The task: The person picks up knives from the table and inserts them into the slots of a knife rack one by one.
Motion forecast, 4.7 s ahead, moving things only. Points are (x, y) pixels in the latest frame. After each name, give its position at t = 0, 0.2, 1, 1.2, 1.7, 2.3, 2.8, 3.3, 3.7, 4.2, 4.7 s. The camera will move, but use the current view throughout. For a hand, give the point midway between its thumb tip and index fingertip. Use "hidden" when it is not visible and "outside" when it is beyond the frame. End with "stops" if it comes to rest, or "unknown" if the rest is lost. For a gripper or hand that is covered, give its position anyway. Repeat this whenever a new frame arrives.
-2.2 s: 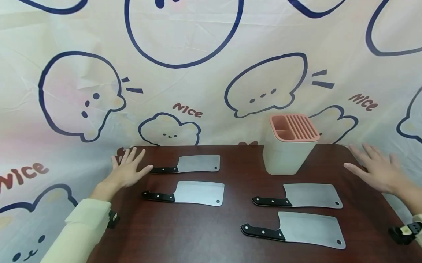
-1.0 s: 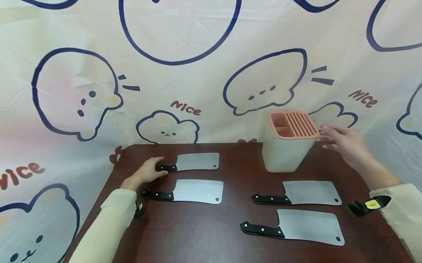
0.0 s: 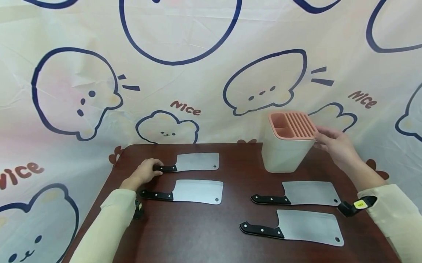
black-handled cleaver: (186, 163) (186, 163) (185, 154) (186, 151) (188, 146) (191, 145) (199, 146) (218, 140) (233, 138) (250, 135) (253, 136)
left hand: (158, 169) (158, 169) (156, 142) (158, 135) (169, 128) (175, 119) (192, 117) (213, 109) (230, 106) (248, 101) (257, 104)
right hand: (308, 129) (309, 129) (308, 129) (309, 129) (308, 129) (309, 128) (316, 120) (307, 111) (281, 113) (258, 117) (251, 124)

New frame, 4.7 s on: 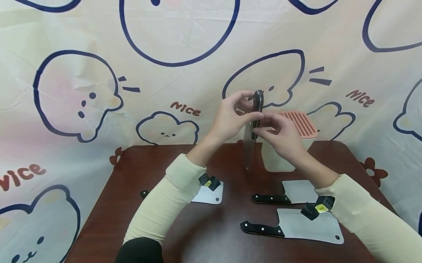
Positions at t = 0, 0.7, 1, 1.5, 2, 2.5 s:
black-handled cleaver: (252, 135) (253, 132) (260, 126) (281, 100) (308, 80) (321, 75)
left hand: (255, 104) (237, 118) (213, 138) (182, 151) (162, 167) (154, 184)
right hand: (250, 123) (255, 119) (263, 110) (287, 83) (316, 62) (329, 58)

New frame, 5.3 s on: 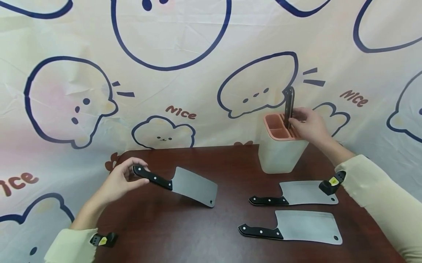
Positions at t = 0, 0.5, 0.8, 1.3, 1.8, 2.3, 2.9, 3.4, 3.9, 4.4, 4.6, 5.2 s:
black-handled cleaver: (179, 184) (182, 179) (183, 174) (185, 166) (195, 159) (217, 154) (238, 153) (243, 152) (247, 153) (262, 150) (270, 147) (301, 141)
left hand: (144, 174) (153, 162) (158, 156) (167, 141) (185, 132) (210, 126) (233, 123) (239, 123) (234, 119) (216, 136) (217, 146) (227, 178)
right hand: (285, 115) (294, 112) (300, 111) (296, 115) (276, 122) (254, 131) (238, 138) (238, 141) (242, 140) (262, 135) (271, 131) (305, 121)

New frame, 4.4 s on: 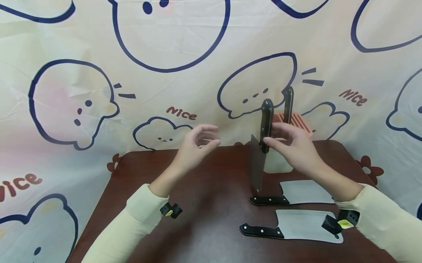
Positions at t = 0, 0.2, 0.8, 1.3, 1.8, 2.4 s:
black-handled cleaver: (261, 150) (269, 147) (299, 140) (328, 120) (341, 92) (332, 80)
left hand: (215, 136) (217, 146) (227, 177) (235, 194) (243, 213) (254, 227)
right hand: (261, 134) (270, 131) (303, 121) (336, 102) (353, 72) (344, 57)

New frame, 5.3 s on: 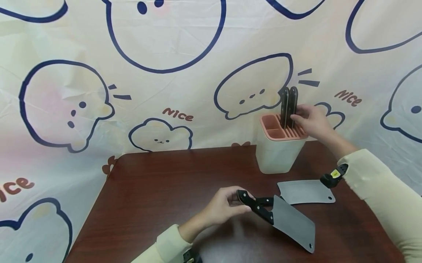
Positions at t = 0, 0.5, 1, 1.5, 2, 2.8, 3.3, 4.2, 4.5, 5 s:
black-handled cleaver: (280, 218) (274, 215) (262, 202) (239, 183) (223, 170) (230, 156) (238, 152) (241, 151) (245, 152) (262, 150)
left hand: (248, 204) (244, 195) (234, 181) (214, 160) (207, 146) (226, 127) (234, 123) (238, 122) (240, 123) (233, 135)
right hand: (287, 112) (287, 113) (299, 110) (294, 114) (279, 119) (252, 128) (237, 138) (237, 139) (240, 140) (263, 136)

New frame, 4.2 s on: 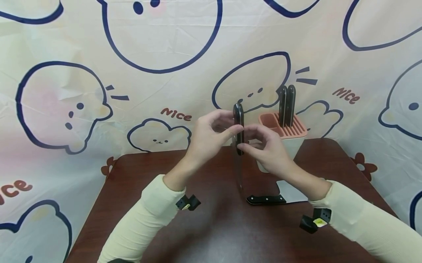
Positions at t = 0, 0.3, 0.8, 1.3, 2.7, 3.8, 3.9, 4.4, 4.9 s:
black-handled cleaver: (239, 150) (243, 151) (260, 149) (279, 147) (337, 97) (323, 79) (321, 80) (313, 82) (305, 91)
left hand: (235, 122) (237, 122) (231, 134) (238, 158) (262, 202) (258, 201) (258, 201) (260, 197) (260, 188)
right hand: (235, 139) (238, 139) (260, 135) (282, 132) (348, 79) (328, 60) (325, 61) (314, 64) (304, 76)

